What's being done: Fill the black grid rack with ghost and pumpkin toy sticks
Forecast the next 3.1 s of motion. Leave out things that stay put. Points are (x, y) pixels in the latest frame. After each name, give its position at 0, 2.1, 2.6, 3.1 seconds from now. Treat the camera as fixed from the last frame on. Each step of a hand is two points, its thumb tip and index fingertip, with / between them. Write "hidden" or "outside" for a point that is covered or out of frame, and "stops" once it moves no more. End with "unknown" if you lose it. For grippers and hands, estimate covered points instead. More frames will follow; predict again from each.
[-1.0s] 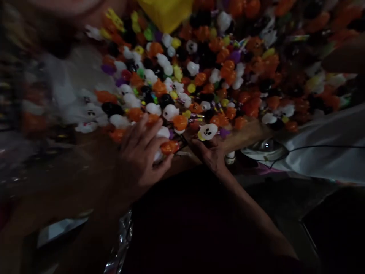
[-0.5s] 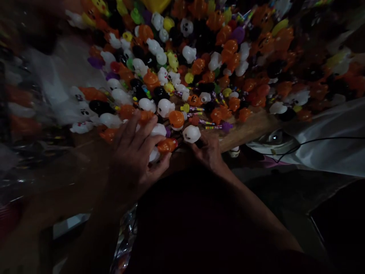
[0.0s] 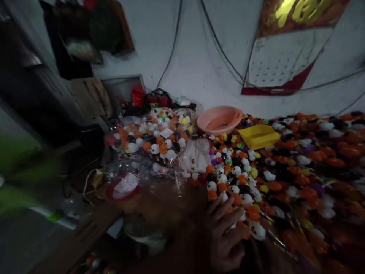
clear plastic bag: (195, 156) (195, 156) (198, 154) (201, 151)
small white paper label: hidden hidden (215, 196) (227, 189)
right hand: (252, 241)/(254, 242) (194, 158)/(198, 156) unknown

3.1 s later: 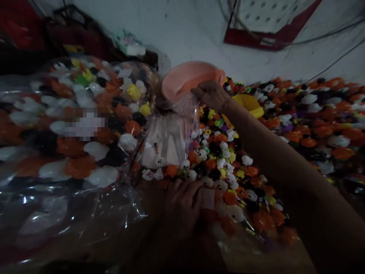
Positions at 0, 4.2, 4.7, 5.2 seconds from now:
clear plastic bag: (170, 135) (238, 161) (228, 147) (183, 146)
small white paper label: (208, 199) (197, 196) stops
right hand: (190, 95)/(195, 106) (328, 177)/(313, 168) (280, 143)/(270, 149) (210, 132)/(213, 142)

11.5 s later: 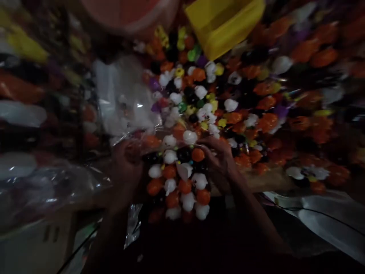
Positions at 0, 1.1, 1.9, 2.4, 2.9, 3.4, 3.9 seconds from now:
black grid rack filled with toy sticks: (177, 179) (169, 186) (177, 196) (182, 200) (186, 204) (175, 205) (176, 204)
clear plastic bag: (170, 137) (160, 152) (179, 163) (184, 164) (188, 165) (181, 168) (180, 165)
small white paper label: (184, 170) (184, 170) (184, 170) (191, 178) (201, 189) (176, 182) (175, 179)
left hand: (143, 150)/(132, 142) (135, 179)/(136, 180) (155, 197)/(145, 214) unknown
right hand: (199, 146)/(195, 146) (202, 165)/(195, 161) (212, 181)/(213, 179) unknown

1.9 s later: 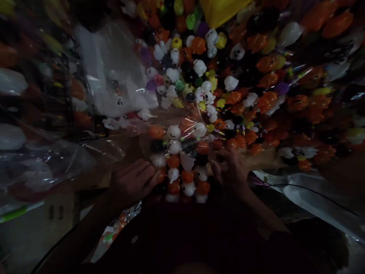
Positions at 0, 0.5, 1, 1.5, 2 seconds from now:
black grid rack filled with toy sticks: (180, 167) (184, 171) (188, 175) (178, 174) (178, 173)
clear plastic bag: (181, 137) (186, 138) (191, 139) (183, 140) (183, 137)
small white paper label: (187, 161) (195, 166) (206, 173) (178, 165) (177, 160)

